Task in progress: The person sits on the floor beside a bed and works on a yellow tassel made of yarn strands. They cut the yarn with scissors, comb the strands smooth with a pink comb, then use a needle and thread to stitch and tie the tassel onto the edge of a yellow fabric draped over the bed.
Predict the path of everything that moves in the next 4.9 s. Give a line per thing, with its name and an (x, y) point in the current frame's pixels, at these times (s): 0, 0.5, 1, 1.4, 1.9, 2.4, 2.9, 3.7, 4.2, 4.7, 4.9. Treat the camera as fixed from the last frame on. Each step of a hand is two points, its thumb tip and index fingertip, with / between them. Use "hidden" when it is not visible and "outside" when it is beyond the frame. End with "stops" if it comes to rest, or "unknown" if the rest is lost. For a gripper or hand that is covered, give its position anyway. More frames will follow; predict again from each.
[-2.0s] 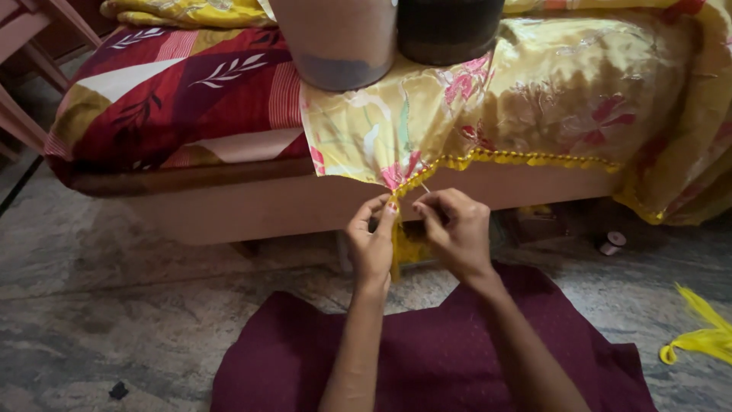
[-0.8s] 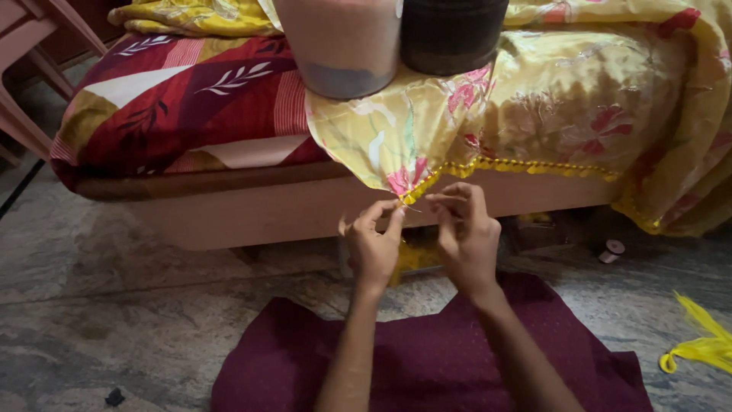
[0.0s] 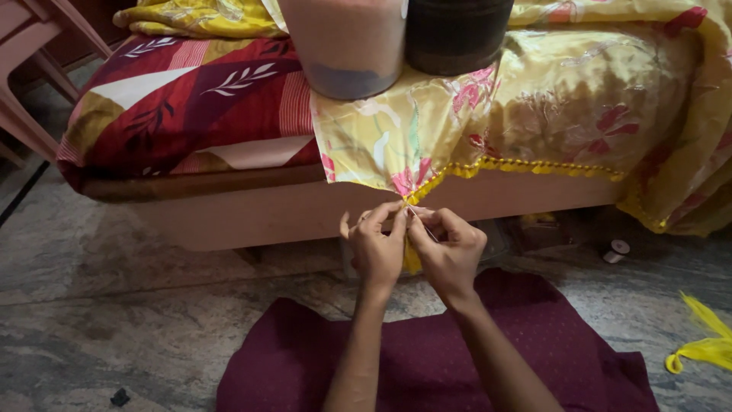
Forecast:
sewing needle: (422, 223) (424, 225) (423, 208) (422, 208) (420, 207) (419, 206) (413, 207) stops
right hand: (417, 215)/(417, 216) (416, 214)/(417, 218) (416, 214)/(416, 213) (415, 214)/(418, 221) (414, 214)/(417, 216) (414, 212)/(413, 211) (422, 211)/(415, 207) (414, 208)/(411, 201) (424, 212)/(421, 201) stops

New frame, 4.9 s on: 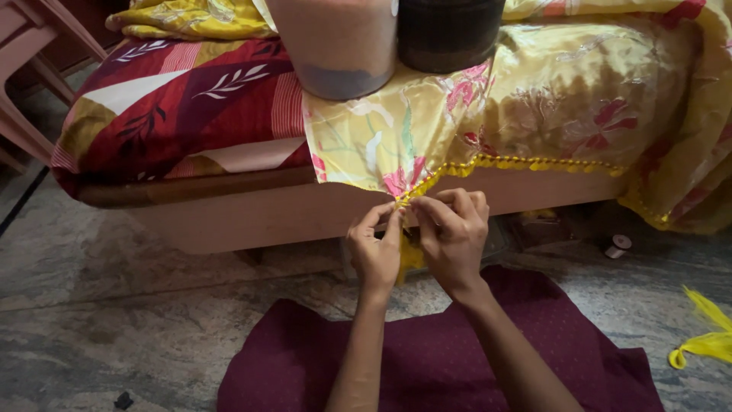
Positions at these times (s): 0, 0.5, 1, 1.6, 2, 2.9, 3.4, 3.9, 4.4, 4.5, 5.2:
sewing needle: (407, 205) (406, 205) (406, 204) (406, 207) (407, 206) (420, 204) stops

